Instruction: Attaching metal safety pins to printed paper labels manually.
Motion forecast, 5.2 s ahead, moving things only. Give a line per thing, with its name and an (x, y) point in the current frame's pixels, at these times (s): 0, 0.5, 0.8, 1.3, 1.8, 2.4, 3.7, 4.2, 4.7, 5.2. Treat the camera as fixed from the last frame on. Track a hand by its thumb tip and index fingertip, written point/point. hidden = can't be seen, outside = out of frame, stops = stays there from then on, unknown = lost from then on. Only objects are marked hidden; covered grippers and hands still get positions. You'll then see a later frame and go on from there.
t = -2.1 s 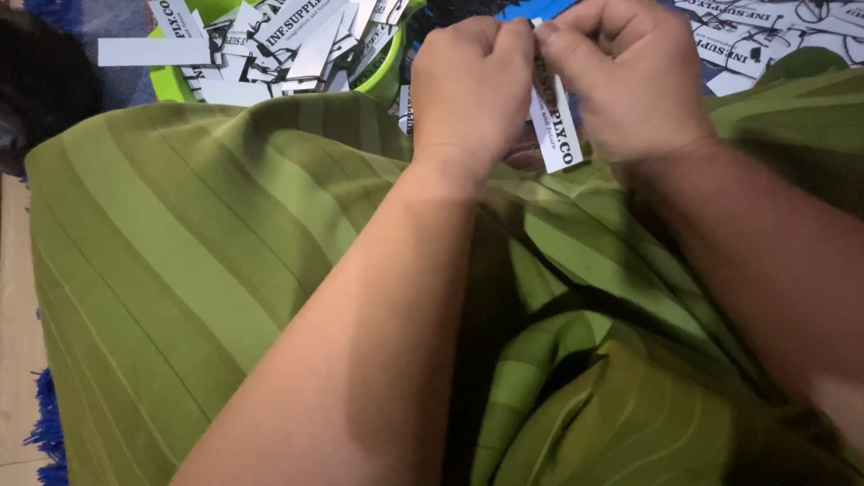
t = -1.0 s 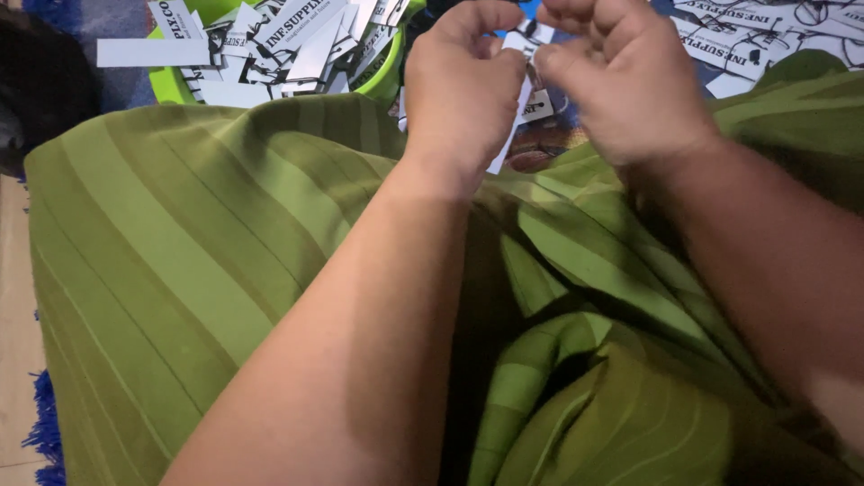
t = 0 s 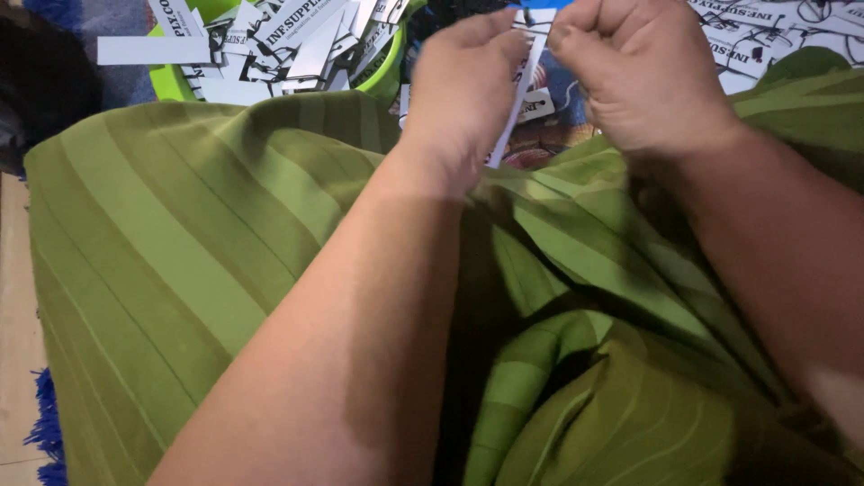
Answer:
white printed label with black string: (520, 88) (522, 82) (528, 101) (515, 101) (523, 74) hidden (224, 27) stops
white printed label with black string: (535, 105) (535, 105) (535, 105) (535, 105) (535, 105) (494, 111) (501, 41) (524, 34) (532, 24) (528, 81)
left hand: (516, 45)/(516, 18) (521, 45)/(540, 48) (529, 47)/(528, 59) (504, 38)/(531, 49) (542, 80)/(516, 93) outside (497, 53)/(492, 84) (453, 25)/(466, 70) outside/(425, 19) (517, 90)/(510, 75)
right hand: (558, 36)/(549, 49) (575, 43)/(557, 52) (565, 45)/(553, 45) (556, 47)/(549, 53) (549, 50)/(545, 60) (545, 129)/(537, 112) (537, 82)/(532, 63) (570, 53)/(566, 36) (587, 40)/(578, 28) (552, 66)/(540, 43)

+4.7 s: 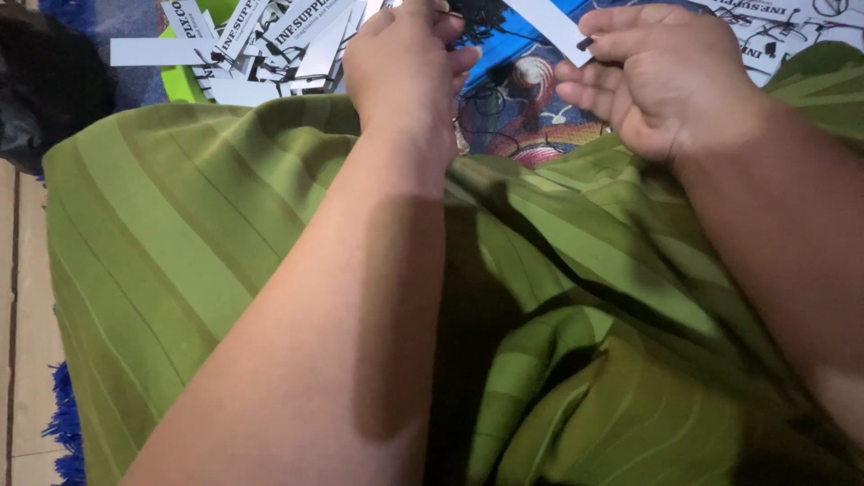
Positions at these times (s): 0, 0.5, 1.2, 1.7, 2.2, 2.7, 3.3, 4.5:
white printed label with black string: (547, 20) (542, 77) (537, 74) (557, 29) (540, 77) (551, 40) (541, 64) (523, 87)
left hand: outside/(440, 16) (530, 87)/(523, 71) (523, 64)/(540, 52) (541, 45)/(547, 34) (537, 63)/(541, 37) (546, 57)/(532, 29) (544, 19)/(557, 54) (539, 40)/(541, 45)
right hand: (601, 36)/(592, 24) (567, 61)/(554, 39) (568, 47)/(574, 53) (577, 37)/(572, 38) (581, 28)/(584, 44) (587, 34)/(578, 33) (583, 36)/(584, 37) (574, 47)/(573, 46)

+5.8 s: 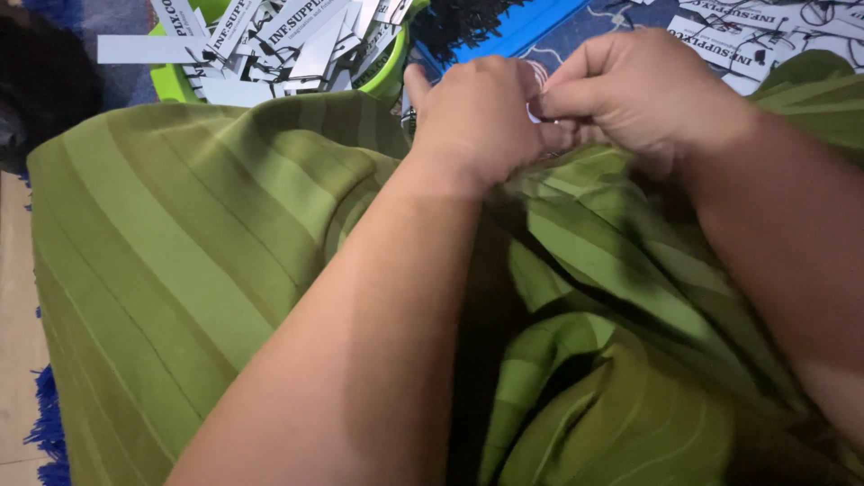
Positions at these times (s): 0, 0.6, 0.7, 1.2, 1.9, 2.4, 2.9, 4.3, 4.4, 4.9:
white printed label with black string: (535, 108) (526, 85) (517, 82) (398, 40) outside stops
white printed label with black string: hidden hidden hidden (419, 112) (448, 94) (463, 84) (556, 112) (407, 3) (409, 7) (472, 23)
left hand: (573, 137)/(525, 123) (525, 63)/(519, 80) (517, 55)/(515, 76) outside (448, 95)/(447, 106) (489, 125)/(468, 124) (530, 152)/(513, 130) (392, 7)/outside (391, 7)/outside (456, 27)/outside
right hand: (546, 104)/(553, 103) (547, 59)/(552, 68) (549, 62)/(547, 65) (540, 82)/(537, 61) (533, 165)/(530, 149) (541, 159)/(534, 144) (545, 122)/(535, 101) outside (674, 8)/outside (519, 105)/(508, 73)

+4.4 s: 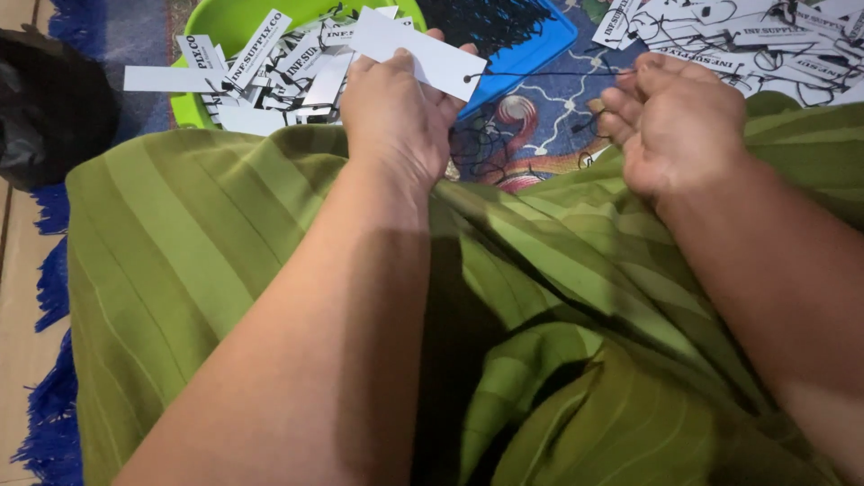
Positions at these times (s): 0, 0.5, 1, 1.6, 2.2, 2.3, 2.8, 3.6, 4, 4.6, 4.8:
white printed label with black string: (419, 55) (474, 71) (472, 104) (515, 123) (565, 81) (561, 84) (535, 122) (532, 119) (520, 131) (516, 129) (522, 113)
left hand: (404, 56)/(396, 38) (460, 75)/(455, 50) (444, 109)/(438, 87) (518, 85)/(534, 97) (560, 102)/(556, 87) (559, 104)/(545, 87) (529, 102)/(525, 77) (530, 90)/(529, 75) (543, 87)/(540, 72) (533, 76)/(532, 65) (540, 101)/(522, 76)
right hand: (650, 68)/(644, 60) (515, 145)/(505, 115) (520, 150)/(512, 130) (578, 72)/(570, 78) (577, 84)/(584, 85) (579, 86)/(592, 93) (579, 76)/(579, 72) (581, 77)/(582, 70) (571, 93)/(572, 95) (572, 92)/(561, 85) (569, 96)/(568, 88)

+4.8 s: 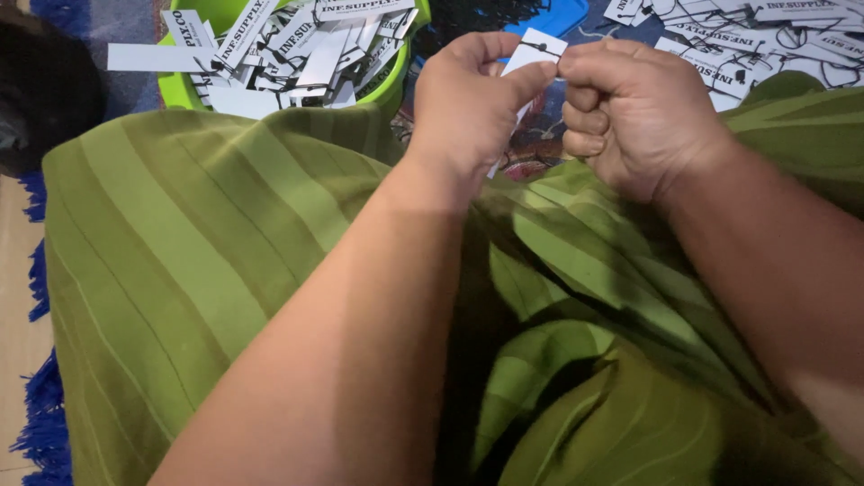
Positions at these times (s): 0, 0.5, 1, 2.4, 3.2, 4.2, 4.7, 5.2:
white printed label with black string: (522, 88) (532, 112) (499, 104) (509, 134) hidden (277, 50) stops
left hand: (541, 75)/(522, 48) (560, 66)/(569, 72) (504, 75)/(502, 60) (537, 89)/(522, 104) (440, 34)/(436, 16) (519, 66)/(486, 70) (524, 92)/(516, 94) (530, 105)/(520, 109)
right hand: (573, 68)/(572, 58) (578, 52)/(574, 50) (559, 69)/(556, 77) (555, 82)/(550, 90) (564, 85)/(560, 91) (719, 97)/(716, 68) (739, 54)/(738, 65) (758, 44)/(840, 89)

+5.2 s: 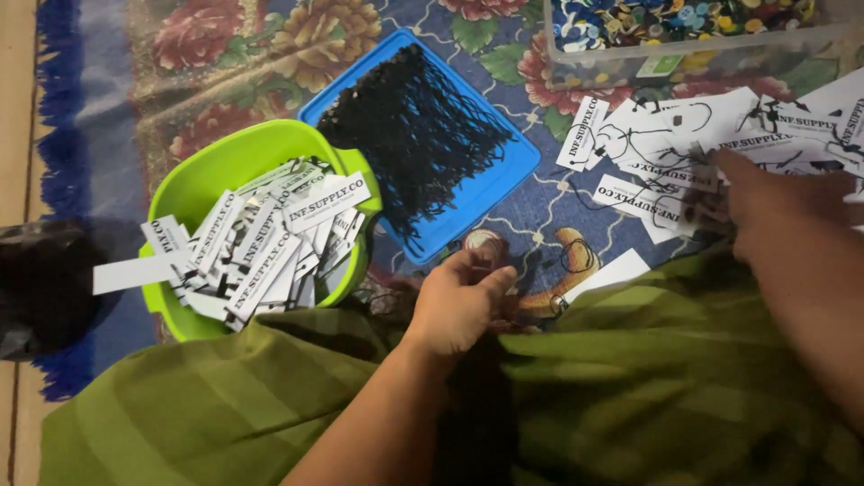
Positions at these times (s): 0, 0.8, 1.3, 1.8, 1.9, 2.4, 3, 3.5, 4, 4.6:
bunch of white printed labels: (797, 149) (798, 168) (819, 184) outside (861, 153) (549, 312) (526, 341) (530, 356) stops
white printed label with black string: hidden hidden hidden hidden hidden hidden hidden (548, 294) (462, 275) (538, 301)
left hand: (505, 276)/(500, 263) (518, 282)/(501, 272) (504, 307)/(502, 290) (501, 314)/(501, 296) (502, 321)/(496, 300) (539, 361)/(517, 355) (517, 318)/(516, 312) (530, 312)/(532, 310) (448, 272)/(462, 250) (531, 337)/(545, 287)
right hand: (734, 156)/(824, 197) outside/(818, 225) (846, 268)/(851, 270) outside (847, 191)/outside (577, 322)/(577, 282) (554, 319)/(561, 248) (581, 286)/(580, 256) (580, 289)/(572, 278) (538, 327)/(526, 283)

